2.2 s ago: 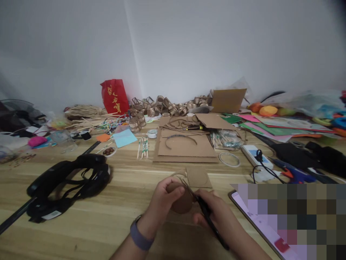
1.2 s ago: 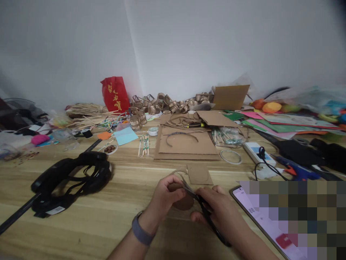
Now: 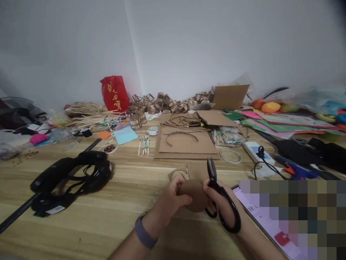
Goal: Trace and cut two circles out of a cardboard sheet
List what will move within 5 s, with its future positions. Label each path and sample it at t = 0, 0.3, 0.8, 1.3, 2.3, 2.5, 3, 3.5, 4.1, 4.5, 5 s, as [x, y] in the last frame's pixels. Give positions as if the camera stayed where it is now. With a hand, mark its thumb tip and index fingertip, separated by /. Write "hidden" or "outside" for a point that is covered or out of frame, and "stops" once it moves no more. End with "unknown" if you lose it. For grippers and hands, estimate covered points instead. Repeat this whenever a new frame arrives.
black scissors: [211, 196] [212, 193] [208, 198] [214, 186] [200, 205] [200, 210] [226, 182] [221, 188] [215, 197] [214, 198] [211, 197]
round cardboard disc: [194, 196] [192, 202] [181, 187] [133, 175] [143, 179] stops
cardboard offcut with round hole: [177, 176] [177, 176] [177, 176] [177, 176] [218, 161] [226, 161] stops
cardboard square with traced circle: [198, 171] [198, 171] [198, 171] [198, 171] [198, 171] [202, 176] [199, 175] [196, 188] [184, 183] [185, 184] [181, 182]
left hand: [194, 200]/[187, 188] [199, 203]/[190, 194] [184, 183]/[179, 175] [150, 171]/[149, 163] [210, 164]/[203, 155] [200, 189]/[198, 168] [196, 171]/[192, 165] [200, 186]/[198, 178] [188, 180]/[187, 175] stops

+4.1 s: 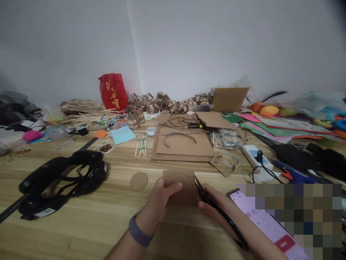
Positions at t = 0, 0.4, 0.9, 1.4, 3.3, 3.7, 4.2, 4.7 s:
cardboard square with traced circle: [181, 188] [182, 189] [178, 187] [182, 191] hidden [183, 187] [182, 192] [184, 197]
left hand: [185, 185]/[185, 179] [186, 186]/[185, 180] [184, 185]/[183, 180] [186, 187]/[185, 181] [182, 191]/[180, 214] [184, 177]/[183, 174] [188, 184]/[187, 181] [189, 189]/[184, 184]
right hand: [194, 202]/[196, 200] [192, 202]/[197, 204] [188, 199]/[192, 205] [190, 203]/[199, 214] unknown

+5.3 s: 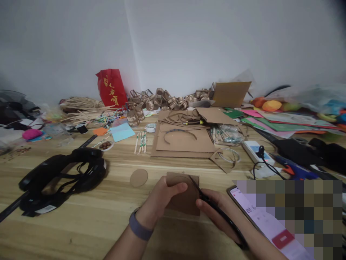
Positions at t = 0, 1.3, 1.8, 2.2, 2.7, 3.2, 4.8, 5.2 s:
cardboard square with traced circle: [183, 194] [182, 195] [183, 198] [182, 198] [183, 198] [182, 198] [184, 202] [184, 202]
left hand: [190, 186]/[187, 181] [190, 187]/[186, 182] [190, 190]/[188, 184] [191, 191]/[190, 185] [191, 191]/[189, 186] [192, 193]/[190, 188] [192, 203]/[193, 196] [192, 204]/[196, 197]
right hand: [190, 198]/[200, 211] [192, 196]/[203, 213] [190, 202]/[205, 212] [193, 200]/[207, 212] [192, 199]/[208, 213] [195, 202]/[208, 213] [200, 215]/[188, 200] [196, 212]/[187, 198]

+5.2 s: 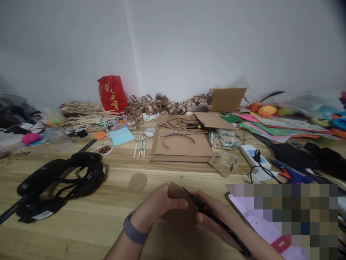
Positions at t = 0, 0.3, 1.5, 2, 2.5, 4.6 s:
cardboard square with traced circle: [182, 207] [182, 207] [181, 189] [181, 189] [181, 189] [180, 191]
left hand: [190, 208]/[194, 201] [189, 208]/[192, 201] [187, 182]/[187, 180] [187, 183]/[187, 179] [188, 183]/[189, 179] [188, 183]/[186, 179]

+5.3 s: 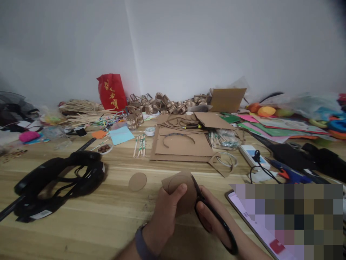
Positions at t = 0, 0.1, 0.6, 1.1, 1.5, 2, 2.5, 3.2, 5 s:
right hand: [196, 199]/[187, 195] [196, 201]/[185, 194] [197, 198]/[186, 196] [197, 198]/[186, 195] [196, 197]/[185, 195] [194, 198]/[183, 197] [193, 198]/[187, 193] [196, 200]/[186, 190] [199, 203]/[188, 208]

